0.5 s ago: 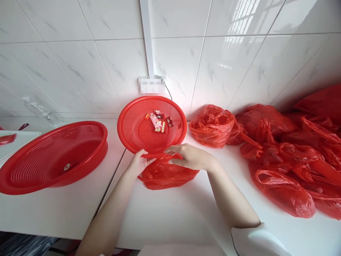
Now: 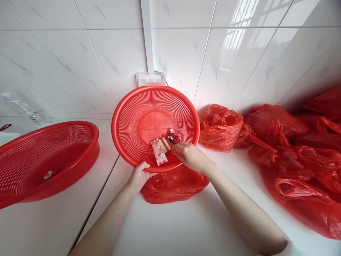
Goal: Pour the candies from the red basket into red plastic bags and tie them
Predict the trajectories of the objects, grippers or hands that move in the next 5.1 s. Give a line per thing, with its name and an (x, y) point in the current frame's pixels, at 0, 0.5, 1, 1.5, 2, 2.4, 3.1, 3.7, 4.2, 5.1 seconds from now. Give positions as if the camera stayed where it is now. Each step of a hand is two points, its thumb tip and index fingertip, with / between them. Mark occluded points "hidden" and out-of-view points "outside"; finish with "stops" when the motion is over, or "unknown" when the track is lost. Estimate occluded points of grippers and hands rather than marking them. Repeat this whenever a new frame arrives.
small red mesh basket: (156, 129) (169, 128) (151, 123) (167, 124) (154, 120) (151, 118) (156, 123) (153, 121) (165, 120) (154, 115)
pink candy packet: (159, 151) (175, 141) (169, 164) (185, 184) stops
small red and gold candy: (146, 125) (146, 125) (146, 125) (146, 125) (171, 163) (173, 171) (174, 177) stops
small dark red candy: hidden hidden (171, 148) (171, 148) (171, 148) (171, 148) (173, 155) (176, 170) (178, 171) (180, 173)
small red and white candy: hidden hidden hidden hidden hidden hidden (171, 146) (171, 146) (178, 148) (174, 150)
left hand: (151, 164)/(155, 161) (158, 169)/(164, 163) (152, 163)/(157, 159) (159, 169)/(166, 159) (153, 165)/(162, 158) (152, 163)/(160, 154) (155, 165)/(162, 158) (154, 164)/(163, 157) (159, 169)/(165, 157) (155, 164)/(161, 154)
right hand: (178, 153)/(171, 151) (173, 146)/(168, 147) (178, 162)/(170, 166) (171, 161)/(166, 155) (171, 168)/(165, 160) (173, 175)/(172, 170) (176, 171)/(169, 158) (178, 172)/(173, 173) (177, 153)/(179, 149) (174, 156)/(173, 149)

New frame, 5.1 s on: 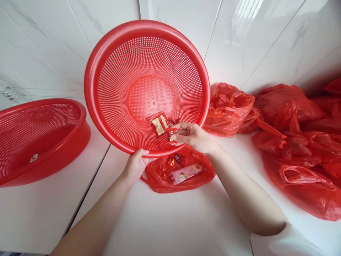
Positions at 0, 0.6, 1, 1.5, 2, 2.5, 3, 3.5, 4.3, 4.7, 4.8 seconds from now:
small red mesh basket: (148, 90) (155, 85) (161, 88) (155, 90) (147, 90) (164, 96) (159, 92) (146, 89) (159, 96) stops
red cartoon snack packet with gold back: (160, 124) (160, 124) (160, 124) (160, 124) (160, 124) (160, 124) (160, 124) (160, 124) (166, 137) (167, 128) (168, 130)
small red and white candy: (172, 133) (171, 172) stops
small red and white candy: hidden (178, 126) (174, 139) (172, 132) (177, 151) (180, 166) stops
small dark red candy: hidden hidden hidden hidden (169, 131) (175, 137) (179, 138) (184, 150) (185, 163) stops
left hand: (150, 149)/(157, 138) (154, 153)/(161, 141) (156, 155)/(163, 144) (154, 153)/(159, 138) (151, 150)/(158, 136) (155, 155)/(163, 140) (153, 153)/(160, 138) (149, 149)/(156, 136) (153, 152)/(160, 142) stops
right hand: (172, 140)/(170, 133) (181, 129)/(177, 124) (174, 141)/(169, 139) (174, 129)/(169, 130) (178, 148)/(177, 155) (177, 139)/(169, 140) (177, 145)/(168, 141) (179, 159)/(174, 159) (166, 137)/(164, 135) (174, 124)/(172, 129) (173, 126)/(171, 131)

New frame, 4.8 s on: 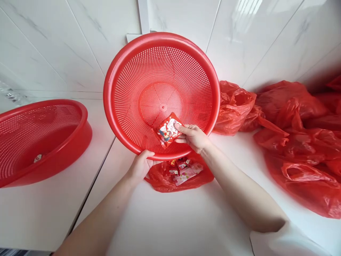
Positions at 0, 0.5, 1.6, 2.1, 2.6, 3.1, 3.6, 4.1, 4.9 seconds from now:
small red mesh basket: (161, 97) (161, 98) (162, 100) (163, 100) (163, 100) (163, 100) (146, 94) (142, 90) (166, 57)
large red mesh basket: (41, 142) (41, 142) (41, 142) (41, 142) (41, 142) (41, 142) (41, 142) (41, 142) outside
red cartoon snack packet with gold back: (170, 129) (171, 129) (175, 138) (173, 130) (171, 133) (165, 134) (183, 169) (188, 176) (188, 176)
left hand: (155, 151)/(162, 142) (155, 151)/(162, 141) (155, 152)/(163, 145) (156, 151)/(163, 142) (155, 152)/(164, 145) (155, 152)/(163, 143) (149, 148)/(156, 143) (144, 144)/(155, 139) (108, 143)/(80, 138)
right hand: (175, 126)/(173, 130) (176, 123)/(173, 126) (178, 121)/(179, 127) (172, 134)/(171, 126) (170, 136)/(170, 127) (168, 138)/(165, 133) (186, 163)/(177, 162) (185, 134)/(184, 123) (209, 114)/(219, 99)

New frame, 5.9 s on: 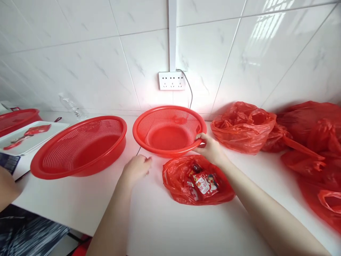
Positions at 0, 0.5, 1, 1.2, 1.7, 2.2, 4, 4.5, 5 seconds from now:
red plastic bag: (197, 181) (197, 181) (202, 179) (203, 183) (203, 181) (211, 178) stops
red cartoon snack packet with gold back: (206, 184) (206, 184) (206, 184) (206, 183) (205, 181) (205, 174) (260, 135) (270, 135) (241, 147)
left hand: (155, 157)/(150, 164) (169, 166)/(162, 173) (171, 151)/(168, 161) (170, 152)/(163, 163) (203, 191)/(202, 165) (203, 171)/(198, 170) outside/(232, 192) unknown
right hand: (192, 147)/(196, 141) (211, 155)/(204, 145) (227, 163)/(225, 163) (240, 155)/(247, 159) (220, 188)/(210, 174) (216, 172)/(218, 176) (270, 141)/(278, 144) (281, 139)/(285, 141) (252, 150)/(263, 153)

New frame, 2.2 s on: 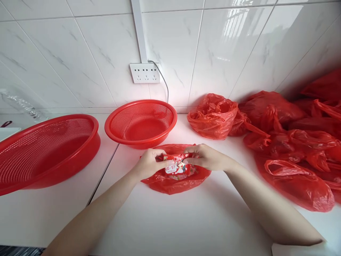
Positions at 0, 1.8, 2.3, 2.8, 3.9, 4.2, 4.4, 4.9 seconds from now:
red cartoon snack packet with gold back: (176, 165) (209, 123) (216, 122) (195, 135) (176, 119) (178, 123) (178, 132) (178, 123)
left hand: (175, 163)/(171, 163) (152, 249)/(163, 176) unknown
right hand: (185, 162)/(188, 165) (218, 127)/(225, 129) (226, 124)/(229, 126) (205, 137)/(215, 139) unknown

